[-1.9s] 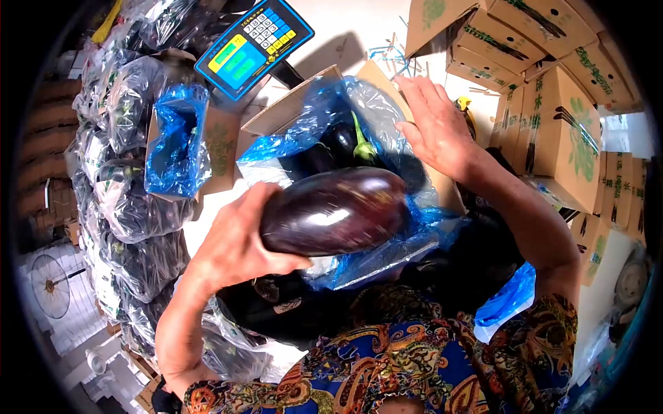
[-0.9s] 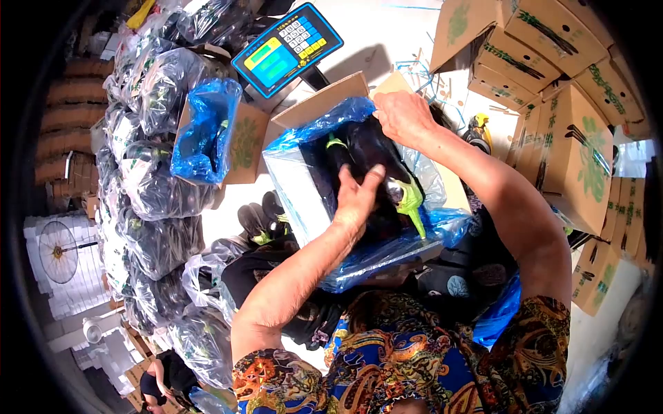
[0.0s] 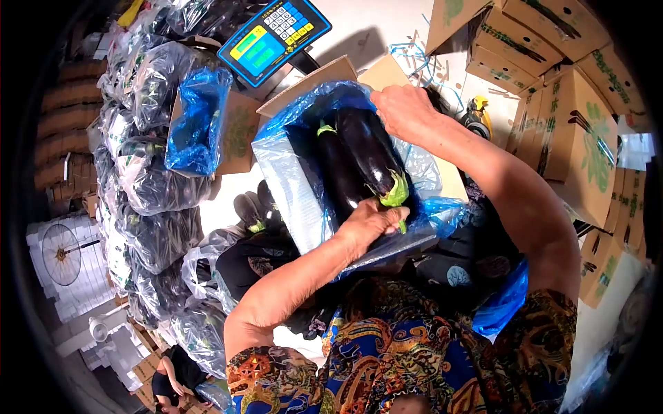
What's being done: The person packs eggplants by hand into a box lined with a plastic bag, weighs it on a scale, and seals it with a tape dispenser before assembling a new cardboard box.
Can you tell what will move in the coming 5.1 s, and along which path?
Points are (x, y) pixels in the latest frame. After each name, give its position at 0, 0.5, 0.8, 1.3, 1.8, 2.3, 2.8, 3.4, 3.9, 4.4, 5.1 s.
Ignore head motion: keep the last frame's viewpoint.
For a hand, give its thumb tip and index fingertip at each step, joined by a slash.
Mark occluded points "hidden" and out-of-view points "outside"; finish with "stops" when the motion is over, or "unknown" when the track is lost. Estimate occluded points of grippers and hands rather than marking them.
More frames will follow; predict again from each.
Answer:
large dark purple eggplant: (371, 152) (370, 153) (375, 151) (386, 162) (384, 161) (369, 167) stops
blue plastic liner bag: (352, 178) (354, 173) (355, 168) (357, 171) (352, 173) (349, 169) (351, 170) (335, 175) (333, 175) (340, 184) (353, 189)
left hand: (407, 213)/(404, 213) (394, 228)/(387, 209) (391, 227)/(368, 213) (390, 232)/(368, 214) (391, 228)/(374, 222) (307, 147)/(290, 121) (267, 110)/(262, 115) (272, 112)/(266, 111) (256, 109)/(256, 119) (261, 134)/(262, 129) (268, 184)/(265, 194)
right hand: (384, 110)/(385, 105) (389, 116)/(383, 109) (381, 99)/(381, 92) (375, 123)/(377, 113) (355, 115)/(367, 110) (383, 99)/(387, 75) (390, 93)/(386, 87) (362, 100)/(354, 80) (293, 122)/(290, 112) (320, 139)/(323, 129) (361, 151)/(353, 145)

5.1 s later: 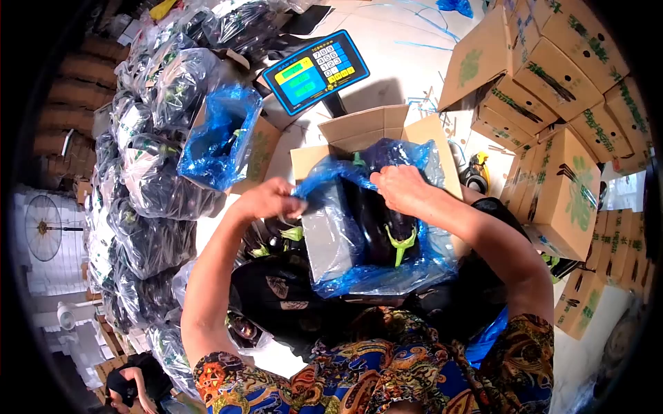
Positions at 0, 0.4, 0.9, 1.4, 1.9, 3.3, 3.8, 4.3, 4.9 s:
blue plastic liner bag: (378, 223) (384, 220) (404, 223) (408, 201) (401, 188) (378, 195) (391, 209) stops
left hand: (303, 207)/(296, 216) (347, 234)/(340, 195) (382, 261)/(379, 225) (386, 174)/(392, 171) (395, 158)/(403, 144) (361, 121)/(371, 105) (367, 179)/(383, 154) (381, 181)/(383, 159) (394, 180)/(387, 162)
right hand: (387, 191)/(379, 185) (431, 202)/(437, 196) (451, 277)/(454, 272) (427, 196)/(429, 171) (428, 176)/(435, 174) (395, 173)/(383, 148) (410, 192)/(411, 175) (412, 300)/(402, 279) (399, 278)/(405, 272)

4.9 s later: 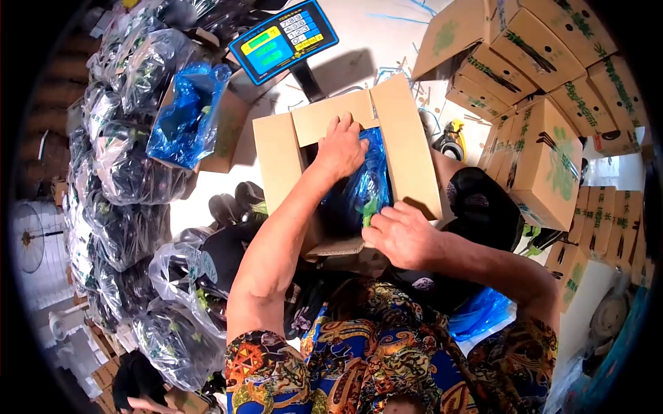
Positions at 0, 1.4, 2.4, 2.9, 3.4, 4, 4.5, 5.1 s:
cardboard box with green print: (348, 176) (348, 172) (346, 180) (342, 179) (343, 176) (346, 163) stops
left hand: (364, 144)/(356, 126) (375, 150)/(360, 123) (375, 231)/(356, 233) (370, 232)/(357, 233) (369, 234)/(350, 233) (354, 213)/(354, 209) (350, 210)/(371, 171) (356, 203)/(374, 184)
right hand: (372, 243)/(379, 237) (378, 261)/(386, 261) (393, 198)/(384, 186) (380, 201)/(354, 184) (380, 199)/(357, 178) (369, 205)/(353, 160) (368, 203)/(361, 150) (378, 190)/(359, 154)

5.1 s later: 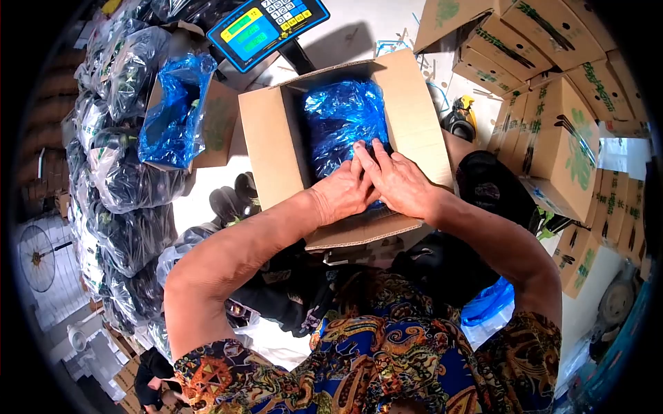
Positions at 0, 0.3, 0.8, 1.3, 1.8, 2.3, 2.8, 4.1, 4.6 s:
cardboard box with green print: (346, 150) (345, 150) (343, 150) (340, 145) (342, 144) (325, 154) (321, 151) (350, 150) (353, 144)
left hand: (360, 196)/(379, 174) (363, 198)/(373, 179) (362, 203)/(387, 162) (332, 101)/(330, 74) (359, 117)/(345, 95) (362, 131)/(347, 101) (250, 108)/(231, 99) (337, 97)/(322, 67) (347, 86)/(337, 65)
right hand: (383, 181)/(360, 143) (381, 180)/(365, 146) (386, 227)/(377, 179) (365, 203)/(366, 140) (367, 197)/(365, 124) (360, 162)/(378, 112) (350, 175)/(347, 141) (352, 122)/(345, 62) (465, 123)/(477, 112)

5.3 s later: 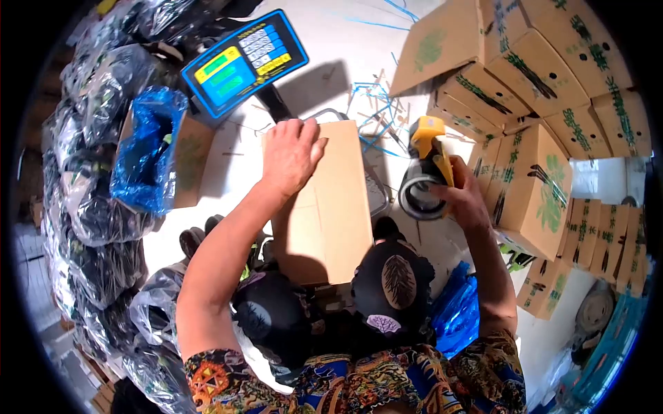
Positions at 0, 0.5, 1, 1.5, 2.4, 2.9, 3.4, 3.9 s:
yellow tape dispenser: (427, 169) (338, 173) (310, 192) (282, 196) (277, 200) (298, 199) (304, 197) (307, 198)
left hand: (319, 143)/(313, 125) (318, 145)/(309, 132) (226, 169)/(263, 169) (246, 190)/(257, 200) (254, 191)/(261, 200) (223, 200)/(228, 209) (258, 195)/(262, 203) (278, 196)/(277, 189)
right hand: (435, 190)/(434, 162) (341, 218)/(342, 163) (324, 220)/(313, 177) (303, 220)/(294, 179) (297, 217)/(293, 182) (323, 218)/(320, 184) (332, 215)/(325, 181) (335, 215)/(325, 181)

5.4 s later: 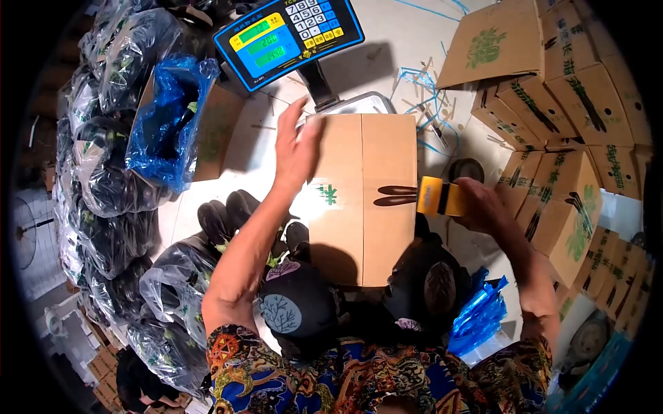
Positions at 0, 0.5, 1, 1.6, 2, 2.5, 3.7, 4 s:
cardboard box with green print: (360, 198) (380, 196) (345, 181) (325, 180) (330, 174) (363, 184) (329, 173) (327, 172)
yellow tape dispenser: (440, 198) (456, 212) (324, 168) (410, 198) (400, 193) (405, 197) (424, 208) (430, 219)
left hand: (317, 118)/(305, 99) (336, 156)/(359, 159) (299, 135)/(294, 122) (284, 135)/(287, 138) (284, 133)/(296, 146) (310, 135)/(327, 145) (286, 128)/(280, 127) (283, 128)/(279, 132)
right hand: (452, 215)/(455, 189) (463, 228)/(473, 202) (357, 197)/(360, 162) (428, 220)/(438, 198) (402, 206)/(411, 186) (424, 220)/(435, 188) (424, 223)/(433, 200) (438, 236)/(447, 216)

